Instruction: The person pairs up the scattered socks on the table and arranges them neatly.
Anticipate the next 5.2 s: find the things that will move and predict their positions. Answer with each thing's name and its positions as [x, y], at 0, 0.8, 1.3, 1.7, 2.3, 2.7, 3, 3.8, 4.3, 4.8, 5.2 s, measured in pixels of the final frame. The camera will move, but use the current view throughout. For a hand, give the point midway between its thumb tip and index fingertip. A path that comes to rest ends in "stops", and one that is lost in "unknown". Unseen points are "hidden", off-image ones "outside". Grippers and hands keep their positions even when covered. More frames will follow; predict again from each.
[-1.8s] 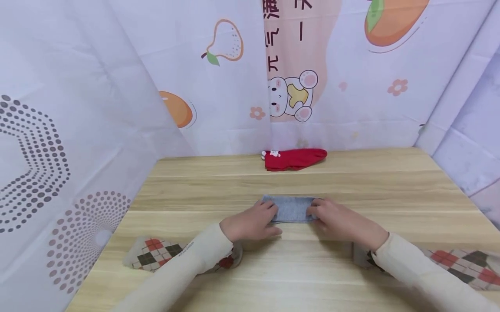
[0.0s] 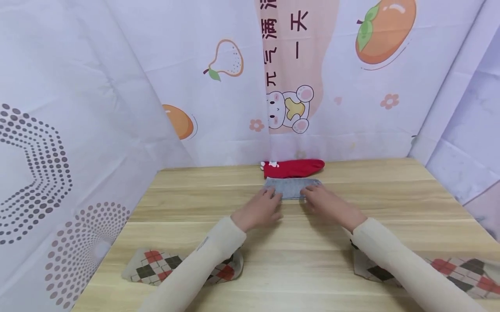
beige argyle sock: [177, 263] [177, 263] [177, 263] [177, 263] [184, 268] [192, 262] [205, 260] [267, 251] [287, 240] [296, 226] [300, 226]
left hand: [280, 208] [234, 231] [177, 240] [144, 248] [139, 264] [143, 258] [153, 255] [207, 245] [228, 239] [245, 224] [250, 221]
right hand: [305, 200] [286, 232] [259, 249] [245, 259] [244, 260] [257, 252] [273, 249] [326, 249] [344, 234] [352, 222] [354, 222]

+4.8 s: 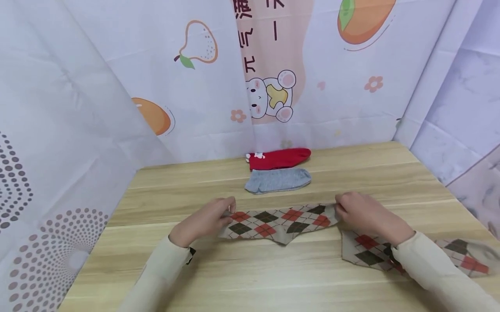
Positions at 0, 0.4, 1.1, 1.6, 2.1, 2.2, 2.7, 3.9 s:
beige argyle sock: [439, 249] [439, 249] [439, 249] [439, 249] [439, 249] [439, 249] [413, 259] [392, 247]
left hand: [230, 221] [235, 218] [277, 221] [311, 229] [343, 240] [348, 240] [356, 243] [327, 228]
right hand: [340, 212] [341, 211] [359, 217] [409, 229] [463, 241] [471, 244] [495, 256] [480, 248]

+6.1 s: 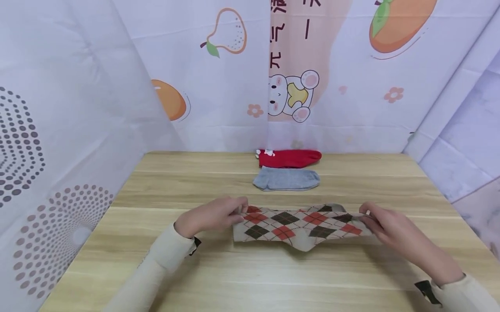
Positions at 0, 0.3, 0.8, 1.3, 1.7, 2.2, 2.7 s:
beige argyle sock: [309, 209] [309, 209] [309, 209] [309, 209] [308, 224] [306, 219] hidden
beige argyle sock: [301, 228] [293, 222] [294, 221] [294, 222] [294, 221] [292, 212] hidden
left hand: [241, 220] [238, 215] [249, 211] [265, 225] [272, 238] [273, 229] unknown
right hand: [362, 220] [349, 213] [345, 210] [325, 216] [323, 235] [323, 222] unknown

